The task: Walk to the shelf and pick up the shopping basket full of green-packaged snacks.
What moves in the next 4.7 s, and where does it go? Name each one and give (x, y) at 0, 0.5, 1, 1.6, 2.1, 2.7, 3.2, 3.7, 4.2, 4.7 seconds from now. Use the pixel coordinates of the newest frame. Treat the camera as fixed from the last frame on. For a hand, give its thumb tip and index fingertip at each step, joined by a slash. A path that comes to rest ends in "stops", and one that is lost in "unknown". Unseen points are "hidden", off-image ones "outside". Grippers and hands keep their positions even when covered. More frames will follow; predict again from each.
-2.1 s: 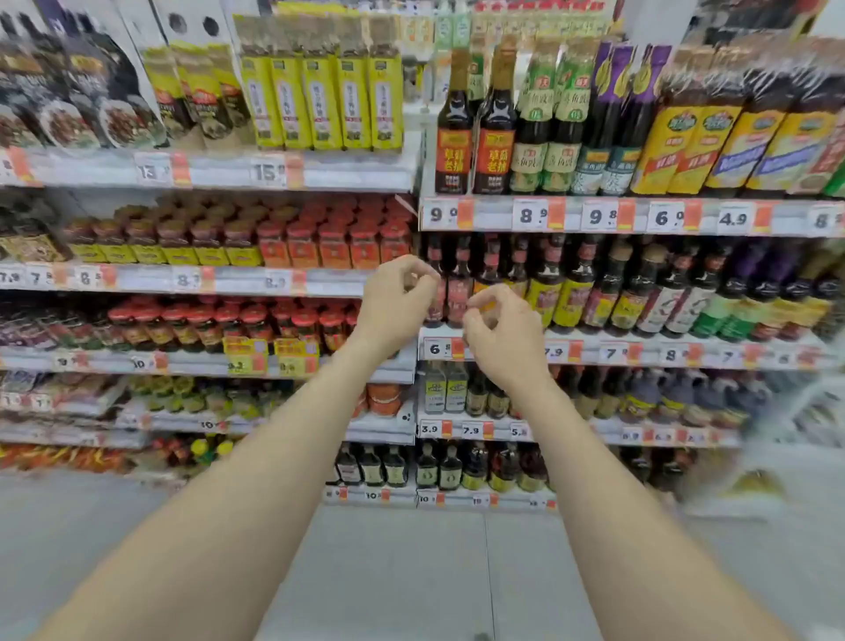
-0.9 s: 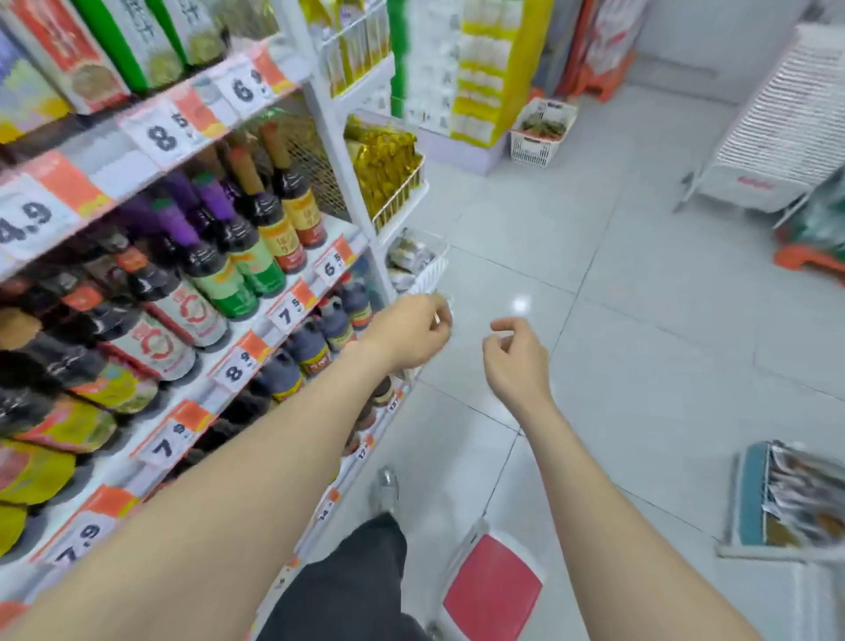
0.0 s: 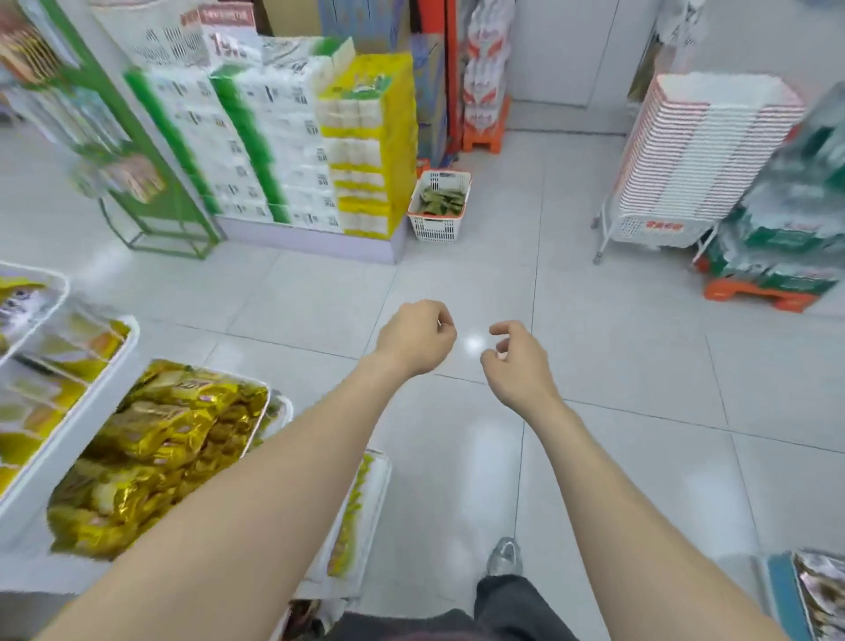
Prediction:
white shopping basket with orange handles: (440, 205) (440, 205) (440, 205) (440, 205) (440, 205) (440, 205) (440, 205) (438, 204) (452, 186) (451, 151)
left hand: (440, 331)/(450, 337) (478, 187)/(483, 192) (472, 101)/(472, 109) (473, 60)/(475, 65) (447, 57)/(449, 66) (431, 100)/(434, 103) (447, 185)/(436, 196) (440, 204)/(435, 216) (446, 189)/(432, 201) (451, 149)/(451, 163)
right hand: (490, 352)/(491, 332) (518, 197)/(515, 188) (504, 109)/(501, 105) (505, 53)/(505, 61) (471, 44)/(473, 51) (449, 93)/(448, 96) (456, 172)/(455, 170) (448, 186)/(443, 178) (455, 169)/(444, 154) (450, 131)/(426, 111)

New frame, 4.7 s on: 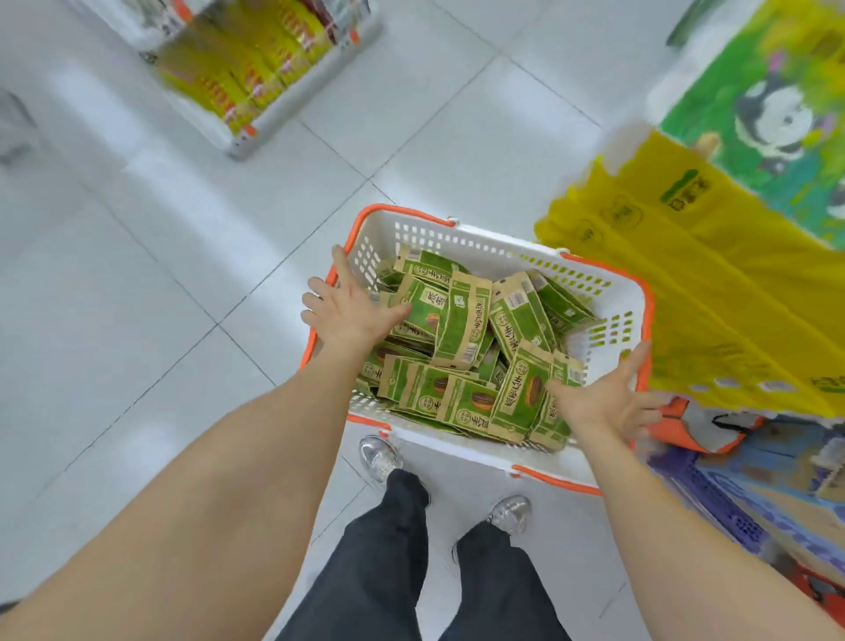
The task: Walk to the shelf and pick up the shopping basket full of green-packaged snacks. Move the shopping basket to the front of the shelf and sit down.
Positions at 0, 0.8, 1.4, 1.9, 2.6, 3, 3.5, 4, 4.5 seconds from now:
white shopping basket with orange handles: (475, 349) (51, 151) outside outside outside outside outside outside outside
left hand: (414, 304)/(333, 251) outside outside outside outside outside outside outside outside
right hand: (543, 380)/(651, 343) (117, 102)/outside outside outside outside outside outside outside outside

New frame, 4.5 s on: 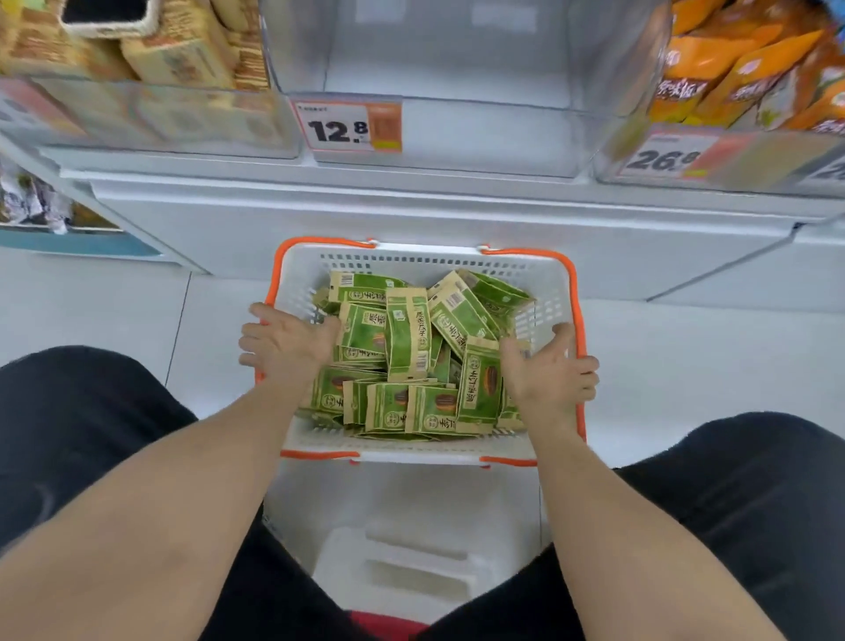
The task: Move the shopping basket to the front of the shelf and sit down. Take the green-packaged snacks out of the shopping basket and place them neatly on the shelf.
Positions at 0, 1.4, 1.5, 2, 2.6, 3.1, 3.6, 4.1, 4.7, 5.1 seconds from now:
white shopping basket with orange handles: (422, 353) (369, 345) stops
green sunflower seed packet: (444, 410) (423, 423) (414, 402) (404, 338) (361, 398) (327, 317) (287, 177) (332, 18) outside outside
left hand: (338, 324)/(257, 316) (349, 395)/(373, 383) (371, 377)/(391, 364) (393, 317)/(392, 325) (357, 384)/(361, 385) (291, 265)/(314, 293) (230, 98)/(259, 99) outside/(291, 32) (293, 7)/outside (288, 6)/outside
right hand: (511, 349)/(556, 337) (426, 408)/(424, 390) (415, 381)/(416, 372) (427, 343)/(448, 310) (371, 425)/(386, 392) (344, 307)/(338, 331) (306, 158)/(312, 171) outside/(358, 11) outside outside

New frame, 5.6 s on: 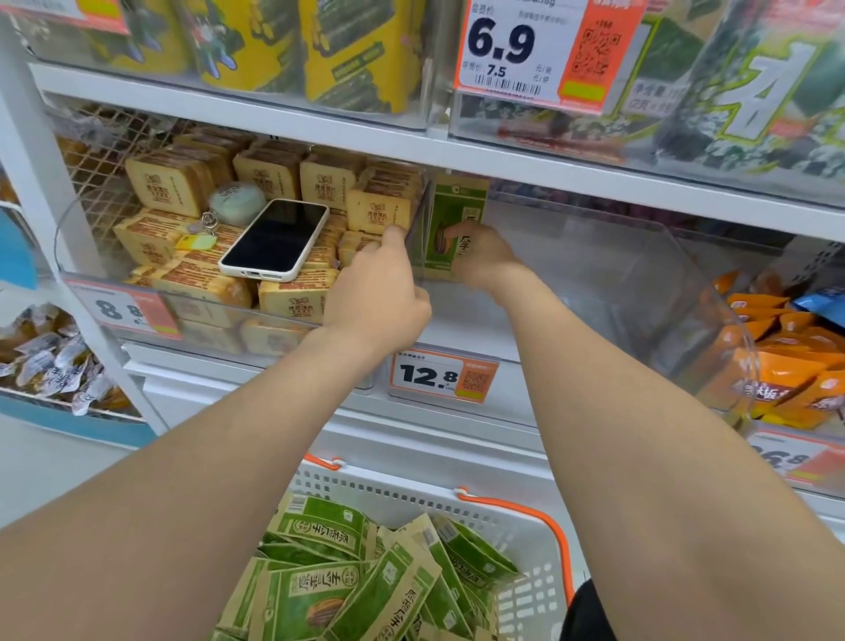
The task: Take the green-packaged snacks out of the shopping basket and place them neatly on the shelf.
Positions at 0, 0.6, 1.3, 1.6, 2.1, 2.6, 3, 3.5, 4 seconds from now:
green sunflower seed packet: (385, 592) (385, 592) (385, 592) (390, 607) (401, 616) (434, 503) (445, 454) (482, 306) (465, 254)
left hand: (409, 282)/(402, 247) (421, 279)/(402, 251) (362, 560)/(373, 548) (371, 638)/(411, 553) outside/(405, 557) (445, 505)/(443, 510) (433, 431)/(445, 451) (449, 270)/(435, 322) (425, 287)/(416, 227)
right hand: (461, 261)/(449, 233) (473, 270)/(463, 265) (445, 514)/(440, 505) (450, 557)/(450, 570) (448, 550)/(441, 546) (517, 506)/(500, 493) (482, 462)/(487, 497) (526, 310)/(501, 303) (476, 270)/(470, 258)

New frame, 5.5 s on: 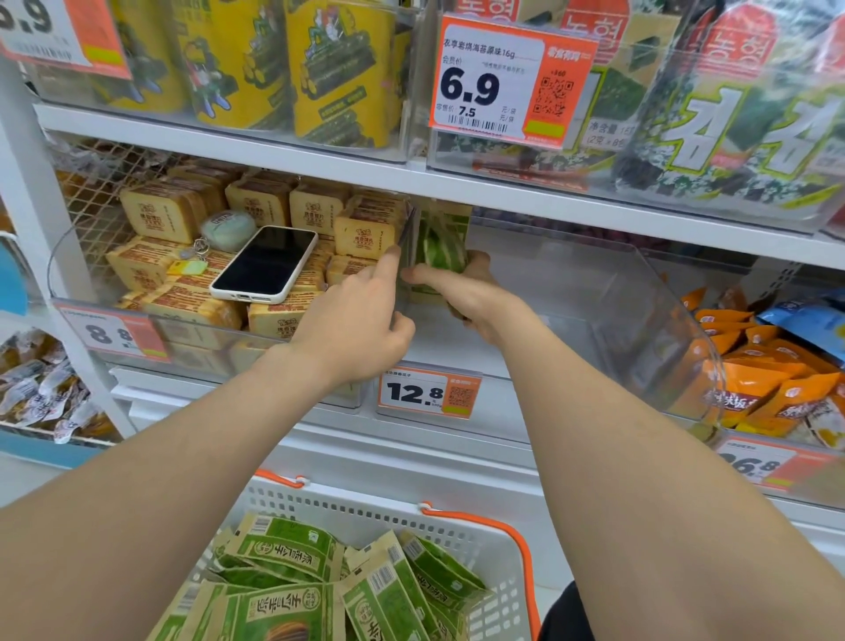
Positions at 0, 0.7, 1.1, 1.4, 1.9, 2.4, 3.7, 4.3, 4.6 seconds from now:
left hand: (400, 307)/(397, 240) (401, 307)/(396, 241) (401, 307)/(396, 243) (400, 307)/(398, 243) (398, 306)/(394, 241) (399, 305)/(396, 240) outside/(388, 620) outside outside
right hand: (410, 268)/(459, 258) (445, 276)/(457, 257) (444, 286)/(454, 273) (461, 282)/(479, 261) (449, 296)/(433, 278) (447, 295)/(433, 277) (459, 571)/(463, 589) (470, 622)/outside (489, 625)/(486, 632)

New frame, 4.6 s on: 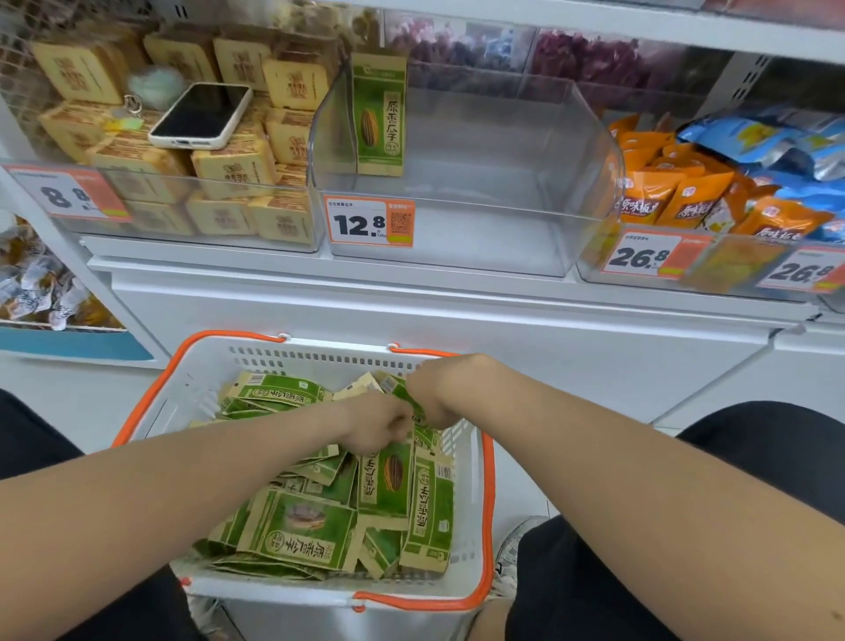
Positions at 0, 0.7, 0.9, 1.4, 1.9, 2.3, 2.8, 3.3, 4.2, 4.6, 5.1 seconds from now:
green sunflower seed packet: (385, 476) (417, 343) (396, 267) (398, 152) (416, 110) (380, 108) (377, 116) (373, 111) (378, 120) stops
left hand: (398, 431)/(396, 436) (397, 308)/(385, 330) (366, 234)/(358, 269) (368, 123)/(362, 165) (341, 153)/(334, 95) (337, 146)/(320, 112) (334, 143)/(322, 107) (338, 140)/(321, 106) (389, 340)/(387, 338) (368, 412)/(383, 415) (365, 439)/(390, 423)
right hand: (439, 401)/(433, 398) (399, 322)/(409, 319) (388, 227)/(419, 218) (412, 138)/(407, 148) (431, 82)/(451, 107) (393, 104)/(404, 91) (383, 121)/(441, 107) (384, 132)/(389, 135) (448, 322)/(438, 330) (446, 392)/(445, 397) (437, 382)/(433, 390)

